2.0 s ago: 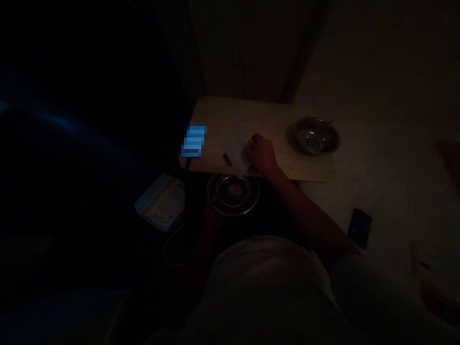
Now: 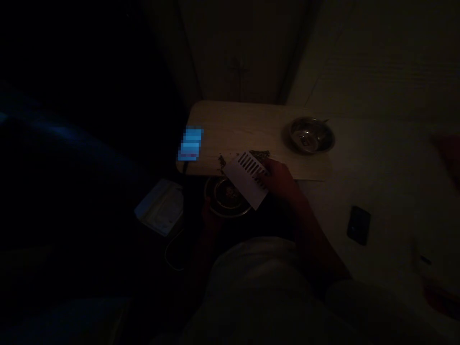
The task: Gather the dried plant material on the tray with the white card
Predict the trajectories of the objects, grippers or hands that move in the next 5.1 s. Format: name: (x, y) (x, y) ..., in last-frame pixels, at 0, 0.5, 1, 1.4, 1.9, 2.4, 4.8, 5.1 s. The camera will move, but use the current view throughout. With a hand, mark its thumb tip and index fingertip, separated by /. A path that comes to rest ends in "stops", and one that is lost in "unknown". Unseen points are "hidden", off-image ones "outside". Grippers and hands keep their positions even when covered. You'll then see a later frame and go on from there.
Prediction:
white slotted card: (247, 178) (249, 179) (245, 147) (238, 113) (217, 149) (213, 154) (200, 196) (201, 204)
right hand: (260, 174)/(259, 172) (261, 171)/(259, 170) (256, 143)/(255, 143) (251, 126)/(250, 115) (231, 144)/(224, 143) (227, 146)/(219, 147) (214, 179)/(204, 185) (217, 187)/(205, 195)

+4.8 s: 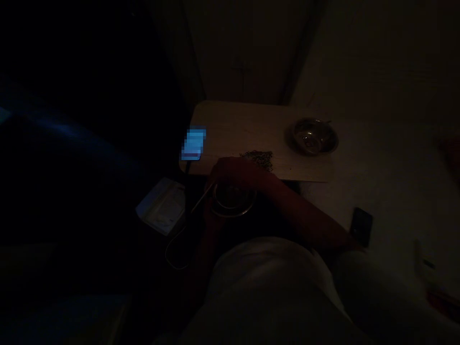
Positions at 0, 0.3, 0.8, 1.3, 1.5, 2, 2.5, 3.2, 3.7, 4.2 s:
white slotted card: (203, 196) (204, 204) (212, 147) (214, 156) (209, 164) (208, 175) (209, 180) (207, 187) (209, 188) (210, 189)
right hand: (217, 180)/(208, 186) (220, 188)/(209, 195) (227, 144)/(218, 142) (227, 151)/(220, 151) (226, 159)/(216, 158) (225, 175)/(214, 173) (224, 185)/(214, 181) (224, 191)/(215, 186) (226, 192)/(216, 188) (227, 193)/(217, 189)

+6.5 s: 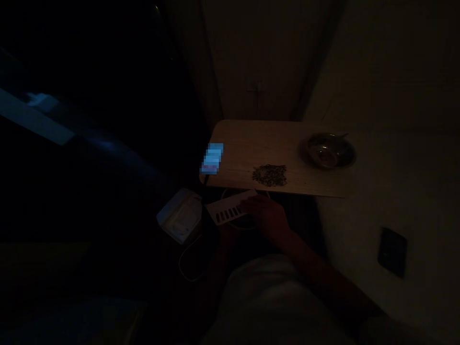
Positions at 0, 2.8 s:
white slotted card: (231, 208) (263, 176)
right hand: (248, 212)/(237, 207) (273, 169)/(270, 159)

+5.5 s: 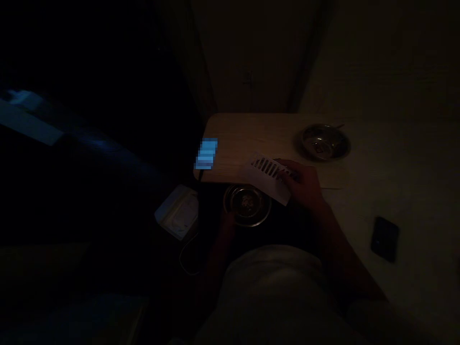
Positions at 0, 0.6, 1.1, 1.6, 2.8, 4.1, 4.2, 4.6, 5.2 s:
white slotted card: (270, 177) (271, 180) (285, 171) (303, 165) (319, 162) (314, 162) (314, 163) (311, 166) (319, 168)
left hand: (239, 210)/(231, 200) (241, 207)/(234, 202) (244, 211)/(236, 200) (244, 211)/(236, 198) (239, 209)/(239, 205) (249, 215)/(241, 203) (248, 215)/(241, 203) (246, 214)/(241, 201) (245, 210)/(240, 200)
right hand: (280, 173)/(274, 162) (283, 174)/(279, 163) (299, 168)/(300, 158) (320, 161)/(322, 151) (337, 162)/(339, 153) (332, 160)/(334, 151) (333, 161)/(333, 152) (329, 164)/(331, 155) (336, 167)/(338, 158)

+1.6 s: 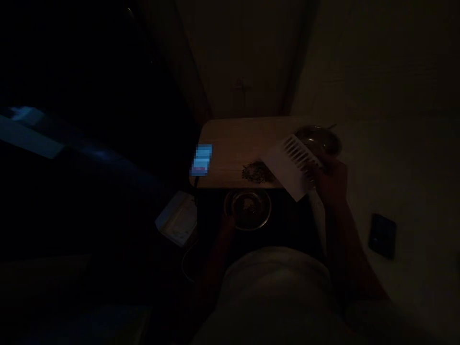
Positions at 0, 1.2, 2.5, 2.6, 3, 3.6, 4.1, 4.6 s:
white slotted card: (293, 167) (308, 164) (303, 163) (303, 165) (301, 168) (309, 169) (308, 171) (299, 170)
left hand: (241, 214)/(233, 202) (236, 212)/(236, 209) (245, 218)/(238, 207) (245, 218)/(238, 206) (242, 217)/(237, 205) (242, 213)/(236, 203) (242, 212)/(238, 203) (236, 213)/(236, 212)
right hand: (308, 163)/(310, 153) (324, 162)/(326, 154) (319, 161)/(321, 153) (319, 162)/(321, 153) (317, 165)/(319, 156) (325, 167)/(326, 159) (318, 170)/(321, 164) (312, 167)/(313, 163)

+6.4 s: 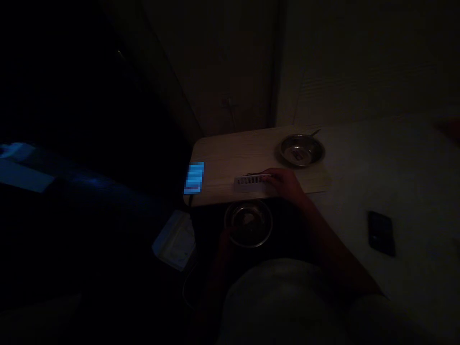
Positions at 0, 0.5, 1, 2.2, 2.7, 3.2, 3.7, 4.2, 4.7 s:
white slotted card: (254, 183) (253, 179) (255, 176) (279, 167) (285, 167) (287, 169) (275, 169) (249, 179) (252, 176)
right hand: (263, 178)/(259, 177) (264, 174)/(260, 173) (265, 172)/(261, 170) (291, 164)/(291, 162) (299, 163)/(300, 162) (296, 170)/(299, 165) (280, 169)/(285, 168) (256, 176)/(259, 175) (258, 172)/(261, 171)

